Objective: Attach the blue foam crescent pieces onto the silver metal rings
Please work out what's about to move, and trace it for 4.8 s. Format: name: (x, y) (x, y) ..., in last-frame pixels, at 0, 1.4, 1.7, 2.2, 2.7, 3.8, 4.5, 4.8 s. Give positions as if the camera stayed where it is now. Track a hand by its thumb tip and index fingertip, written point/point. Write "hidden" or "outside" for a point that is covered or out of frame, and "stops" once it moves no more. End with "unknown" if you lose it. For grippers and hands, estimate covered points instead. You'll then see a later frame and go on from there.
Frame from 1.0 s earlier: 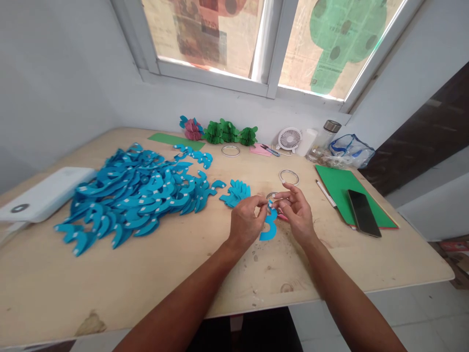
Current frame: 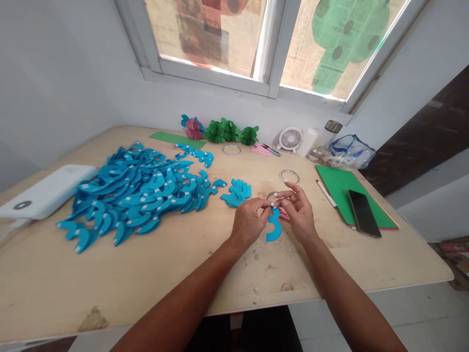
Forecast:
blue foam crescent chain: (274, 224) (263, 214) (262, 211) (265, 206) (267, 205) (265, 204) (265, 211) (269, 211)
left hand: (268, 207)/(275, 208) (270, 205)/(270, 205) (268, 202)/(269, 207) (269, 201)/(268, 208) (268, 206)/(270, 206) (265, 199)/(268, 199) (267, 200)/(267, 195) (272, 209)/(273, 205)
right hand: (283, 201)/(286, 185) (287, 199)/(289, 183) (287, 198)/(289, 184) (286, 200)/(287, 184) (284, 201)/(286, 185) (285, 201)/(286, 184) (290, 199)/(290, 183) (294, 197)/(295, 181)

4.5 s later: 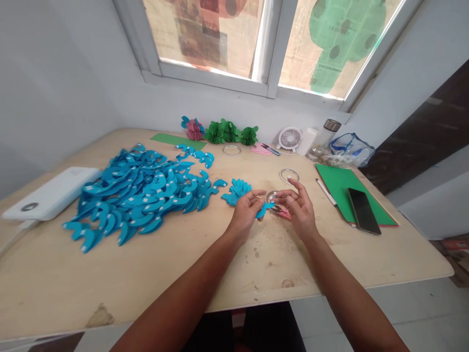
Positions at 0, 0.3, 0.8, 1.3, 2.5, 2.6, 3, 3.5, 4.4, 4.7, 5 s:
blue foam crescent chain: (265, 209) (268, 209) (268, 205) (263, 197) (262, 196) (261, 196) (258, 194) (258, 195) (268, 199) (270, 200) (280, 196)
left hand: (267, 198)/(266, 193) (272, 207)/(273, 204) (269, 206)/(266, 204) (267, 200)/(260, 195) (266, 201)/(260, 191) (266, 201)/(259, 190) (262, 199)/(252, 188) (261, 198)/(251, 187) (270, 205)/(259, 189) (274, 206)/(267, 193) (273, 207)/(273, 208)
right hand: (289, 197)/(289, 181) (294, 195)/(294, 179) (291, 197)/(291, 181) (282, 200)/(283, 183) (276, 207)/(278, 187) (276, 207)/(277, 188) (270, 212)/(267, 192) (269, 211)/(267, 190) (274, 204)/(285, 183) (275, 204)/(286, 182) (285, 197)/(297, 179)

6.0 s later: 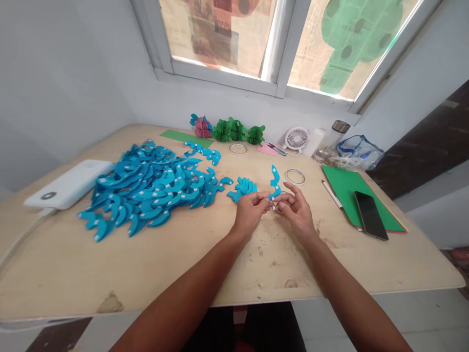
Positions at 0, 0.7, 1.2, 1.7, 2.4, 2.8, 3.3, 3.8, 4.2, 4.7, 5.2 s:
blue foam crescent chain: (275, 185) (280, 192) (281, 193) (280, 192) (279, 194) (279, 194) (278, 193) (278, 189) (280, 190) (277, 192) (267, 198)
left hand: (270, 200)/(271, 202) (269, 203)/(272, 207) (269, 205)/(273, 209) (269, 206)/(273, 210) (270, 207)/(273, 211) (270, 207)/(275, 211) (270, 208)/(273, 212) (270, 204)/(270, 206) (275, 204)/(274, 207) (273, 199)/(268, 193) (268, 198)/(261, 186)
right hand: (280, 203)/(284, 184) (276, 209)/(280, 186) (277, 209)/(278, 186) (278, 209)/(279, 186) (278, 210)/(279, 186) (278, 210)/(279, 187) (277, 210)/(278, 187) (284, 204)/(287, 185) (282, 202)/(289, 183) (281, 203)/(290, 183) (271, 211)/(275, 190)

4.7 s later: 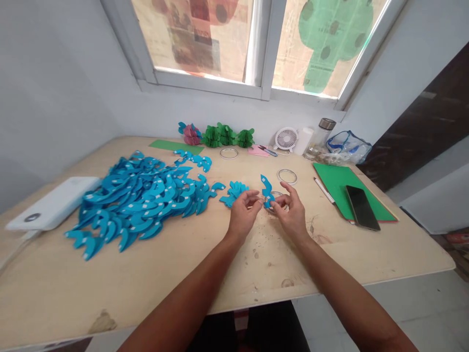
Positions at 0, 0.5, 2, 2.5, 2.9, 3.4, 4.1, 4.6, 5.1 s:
blue foam crescent chain: (267, 193) (258, 200) (258, 211) (259, 213) (259, 214) (260, 213) (259, 212) (258, 206) (265, 218)
left hand: (264, 200)/(260, 194) (259, 199)/(252, 188) (262, 201)/(263, 199) (264, 202)/(263, 200) (264, 201)/(263, 201) (262, 200)/(263, 201) (259, 203)/(263, 202) (258, 201)/(260, 203) (268, 207)/(269, 210)
right hand: (272, 203)/(280, 183) (263, 212)/(266, 191) (266, 206)/(262, 202) (267, 205)/(262, 202) (268, 205)/(263, 201) (267, 205)/(262, 202) (266, 206)/(260, 203) (268, 206)/(263, 204) (268, 205)/(270, 206)

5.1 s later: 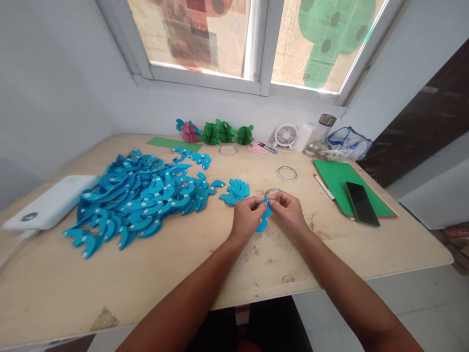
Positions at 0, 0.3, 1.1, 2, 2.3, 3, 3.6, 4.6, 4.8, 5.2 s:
blue foam crescent chain: (265, 215) (268, 211) (264, 199) (267, 199) (267, 201) (267, 201) (263, 195) (268, 195) stops
left hand: (268, 204)/(268, 207) (270, 206)/(271, 203) (264, 201)/(263, 199) (263, 205)/(264, 193) (262, 206)/(264, 193) (262, 206)/(264, 193) (261, 199)/(258, 190) (264, 201)/(264, 194) stops
right hand: (268, 202)/(269, 203) (274, 197)/(276, 200) (274, 201)/(275, 185) (268, 207)/(272, 184) (268, 207)/(272, 185) (269, 207)/(273, 186) (271, 199)/(272, 192) (265, 203)/(268, 207) (267, 201)/(270, 206) (269, 201)/(271, 207)

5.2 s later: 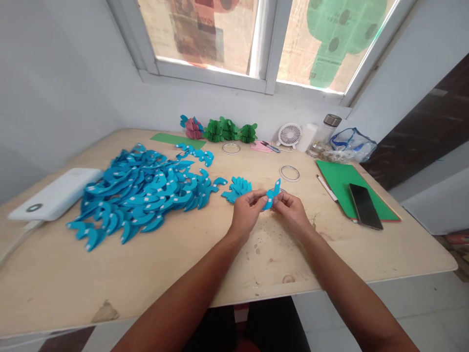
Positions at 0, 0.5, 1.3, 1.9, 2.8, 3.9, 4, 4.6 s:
blue foam crescent chain: (272, 196) (271, 197) (268, 200) (263, 207) (270, 197) (237, 199) (237, 199) hidden
blue foam crescent piece: hidden hidden hidden hidden hidden (162, 181) (172, 185) hidden
left hand: (268, 198)/(268, 192) (268, 200)/(267, 202) (268, 198)/(268, 201) (267, 195)/(264, 200) (271, 196)/(269, 203) (177, 185)/(170, 178) (177, 189)/(173, 178) (260, 203)/(263, 200)
right hand: (271, 200)/(274, 206) (272, 202)/(274, 208) (267, 204)/(274, 211) (264, 208)/(273, 216) (273, 200)/(275, 206) (279, 196)/(276, 199) (280, 196)/(277, 199) (281, 207)/(281, 205)

